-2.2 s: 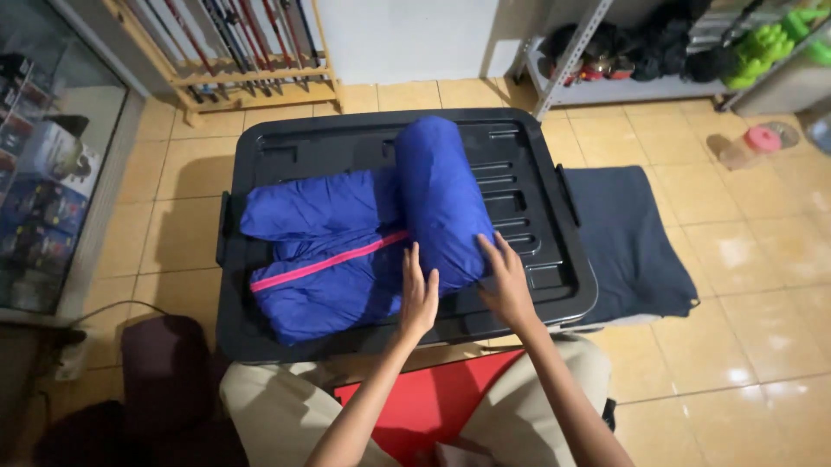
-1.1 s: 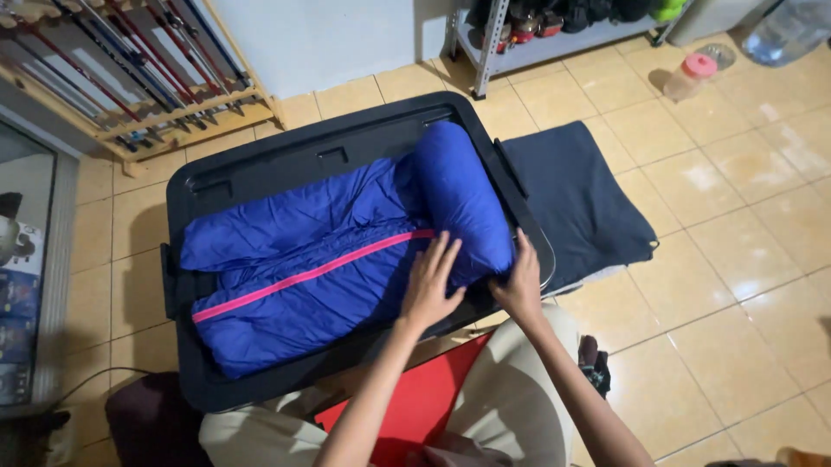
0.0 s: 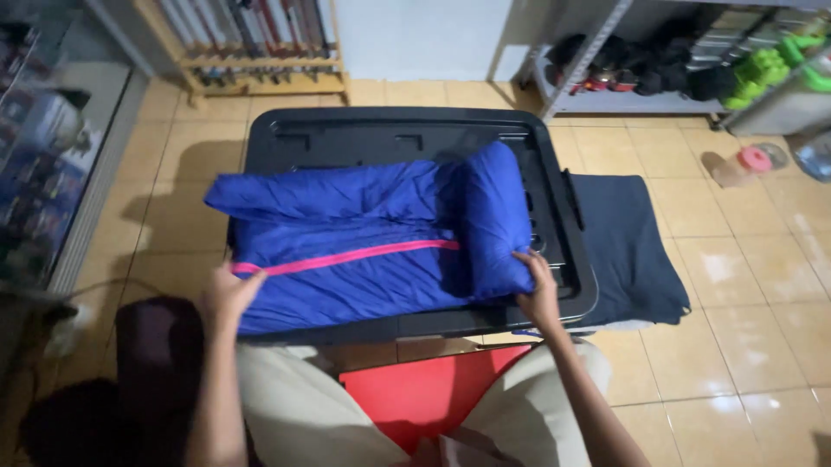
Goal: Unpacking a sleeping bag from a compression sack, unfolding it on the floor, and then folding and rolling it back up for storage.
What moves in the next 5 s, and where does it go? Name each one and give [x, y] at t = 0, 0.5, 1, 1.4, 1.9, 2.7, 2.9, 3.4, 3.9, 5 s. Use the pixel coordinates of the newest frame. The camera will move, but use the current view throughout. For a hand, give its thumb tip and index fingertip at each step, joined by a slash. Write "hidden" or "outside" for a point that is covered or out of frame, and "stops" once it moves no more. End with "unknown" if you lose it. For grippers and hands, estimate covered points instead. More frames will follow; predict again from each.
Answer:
blue sleeping bag with pink zipper: [383, 240] [330, 241] [355, 241] [372, 237] [383, 232] [367, 239] [369, 244] [375, 257] [388, 288] [382, 284]
left hand: [268, 272]/[240, 269] [354, 273]/[345, 245] [513, 293]/[527, 267] [462, 284]/[479, 258] [408, 276]/[410, 249] [337, 262]/[349, 242] [283, 279]/[273, 254] [214, 346]/[216, 319] [234, 437]/[223, 402] [221, 371]/[236, 357]
right hand: [523, 291]/[513, 251] [457, 298]/[449, 255] [514, 297]/[544, 257] [545, 290]/[549, 264] [550, 265]/[568, 236] [544, 269]/[544, 241] [557, 286]/[557, 268] [595, 312]/[596, 300] [606, 401]/[589, 367] [578, 325]/[573, 299]

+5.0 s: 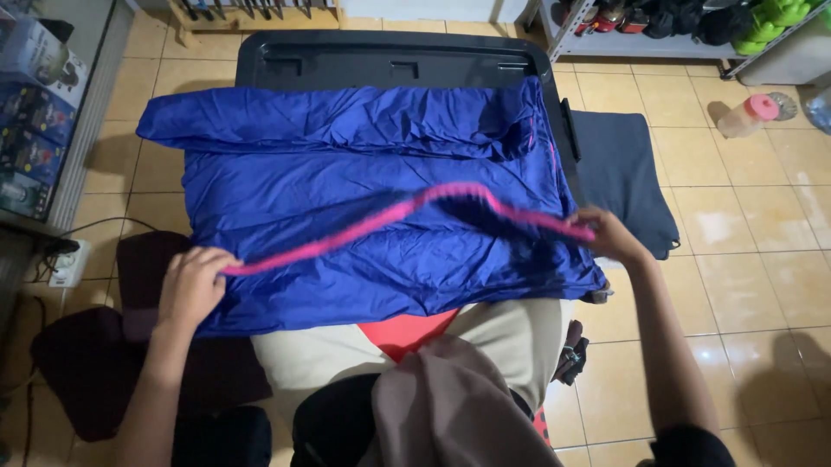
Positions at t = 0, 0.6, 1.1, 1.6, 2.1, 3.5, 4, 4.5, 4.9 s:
blue sleeping bag with pink zipper: [377, 201] [393, 196] [403, 190] [415, 129] [412, 113] [403, 157] [412, 170] [432, 174] [416, 186]
left hand: [222, 280]/[235, 268] [299, 202]/[307, 182] [303, 147]/[305, 104] [253, 38]/[240, 20] [254, 23]/outside [350, 241]/[345, 216] [349, 268]/[349, 242] [481, 243]/[510, 215] [515, 208]/[528, 212]
right hand: [568, 245]/[565, 220] [550, 182]/[532, 149] [539, 140]/[529, 120] [596, 26]/[604, 29] [577, 11]/[580, 4] [570, 239]/[586, 228] [573, 262]/[593, 259] [505, 265]/[521, 239] [520, 281]/[535, 255]

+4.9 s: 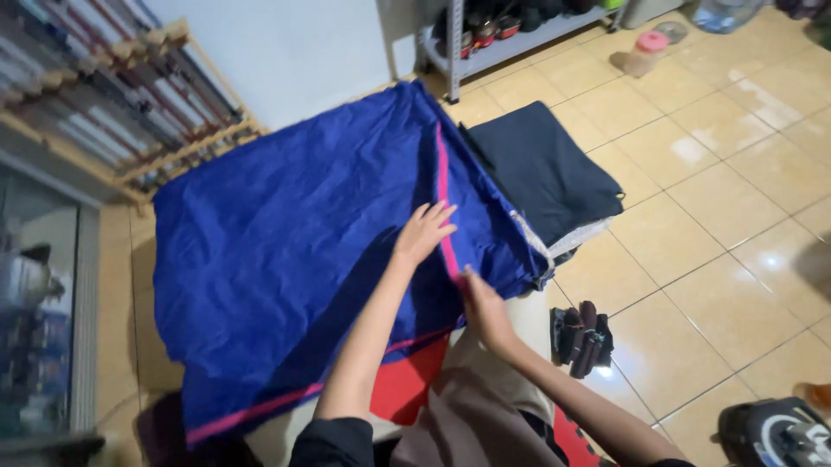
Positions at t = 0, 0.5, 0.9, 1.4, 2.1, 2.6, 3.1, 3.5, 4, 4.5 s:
blue sleeping bag with pink zipper: [340, 253] [361, 237] [352, 245] [350, 245] [351, 244] [339, 250] [354, 251] [353, 242] [324, 247] [285, 260]
left hand: [440, 231]/[453, 229] [275, 270]/[287, 258] [248, 333]/[254, 321] [370, 279]/[343, 260] [173, 327]/[159, 323] [217, 356]/[200, 333] [413, 284]/[421, 272] [488, 286]/[480, 262] [388, 294]/[385, 286] [327, 324]/[338, 317]
right hand: [466, 295]/[464, 267] [332, 333]/[317, 324] [366, 354]/[343, 306] [379, 354]/[372, 307] [237, 414]/[208, 384] [408, 317]/[404, 301] [543, 280]/[545, 255] [476, 262]/[484, 242] [394, 298]/[390, 285] [329, 323]/[325, 321]

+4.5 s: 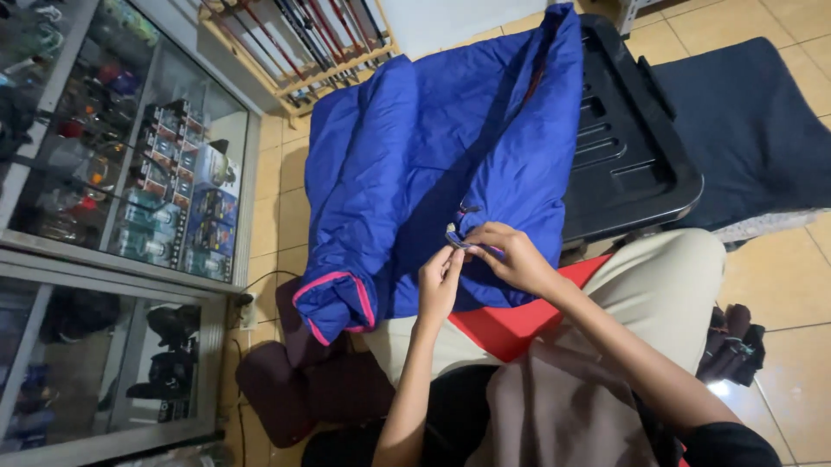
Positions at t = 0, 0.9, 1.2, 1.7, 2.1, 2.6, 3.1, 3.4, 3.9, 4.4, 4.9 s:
left hand: [460, 252]/[470, 248] [470, 252]/[471, 260] [456, 256]/[455, 265] [475, 265]/[474, 267] [481, 239]/[483, 227] [506, 229]/[512, 228] [495, 208]/[501, 216] [519, 242]/[519, 244] [534, 240]/[528, 231] [550, 242]/[535, 234] [552, 247]/[529, 243]
right hand: [468, 250]/[463, 248] [521, 215]/[511, 215] [545, 201]/[548, 185] [497, 225]/[484, 215] [505, 232]/[502, 230] [528, 233]/[521, 233] [521, 249]/[525, 246] [537, 227]/[540, 224] [547, 242]/[552, 233] [541, 227]/[542, 207] [549, 229]/[547, 213]

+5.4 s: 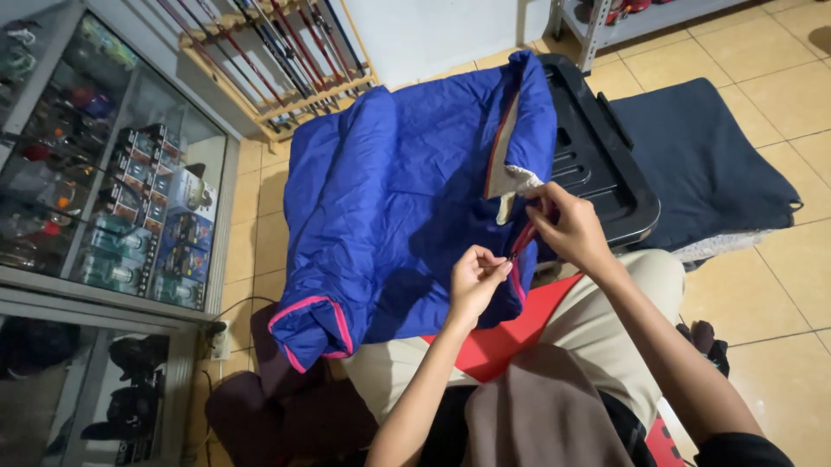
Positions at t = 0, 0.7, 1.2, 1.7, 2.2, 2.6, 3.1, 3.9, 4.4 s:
blue sleeping bag with pink zipper: [415, 208] [453, 197] [463, 202] [460, 205] [458, 203] [450, 202] [444, 197] [454, 203] [453, 206]
left hand: [509, 264]/[496, 263] [471, 298]/[465, 296] [454, 296]/[454, 299] [443, 311]/[449, 310] [413, 302]/[413, 301] [396, 300]/[398, 299] [401, 287]/[405, 285] [407, 327]/[376, 301] [335, 258]/[317, 235]
right hand: [526, 213]/[535, 208] [655, 183]/[661, 173] [591, 234]/[600, 240] [483, 293]/[474, 291] [496, 265]/[486, 265] [553, 238]/[543, 236] [586, 211]/[579, 201] [452, 294]/[443, 285] [452, 306]/[446, 296]

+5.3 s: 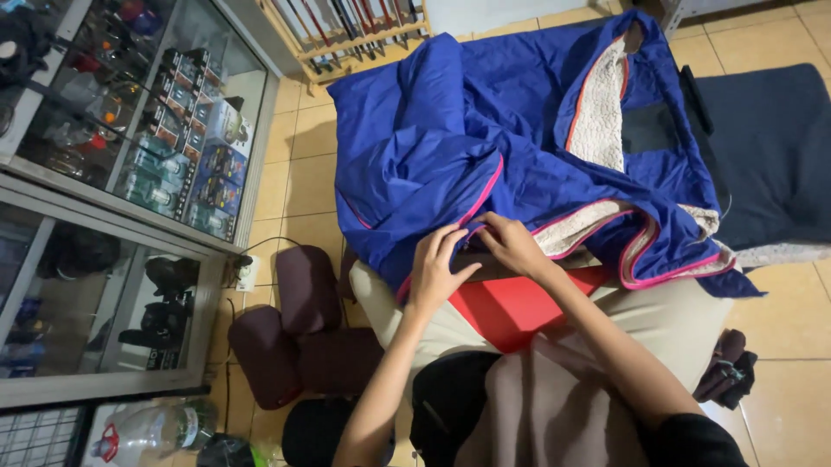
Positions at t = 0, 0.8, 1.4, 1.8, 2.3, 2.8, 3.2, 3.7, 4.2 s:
blue sleeping bag with pink zipper: [513, 162] [522, 160] [524, 153] [522, 152] [523, 151] [532, 158] [525, 163] [537, 166] [538, 166]
left hand: [480, 264]/[468, 231] [450, 231]/[451, 224] [401, 256]/[405, 256] [397, 263]/[398, 269] [384, 249]/[375, 251] [392, 242]/[383, 242] [420, 223]/[409, 217] [429, 247]/[417, 236] [428, 267]/[427, 263]
right hand: [477, 234]/[472, 223] [477, 227]/[475, 221] [491, 213]/[489, 210] [497, 218]/[494, 212] [498, 258]/[492, 221] [431, 276]/[435, 265] [442, 301]/[446, 290] [428, 256]/[428, 250] [441, 251]/[444, 250]

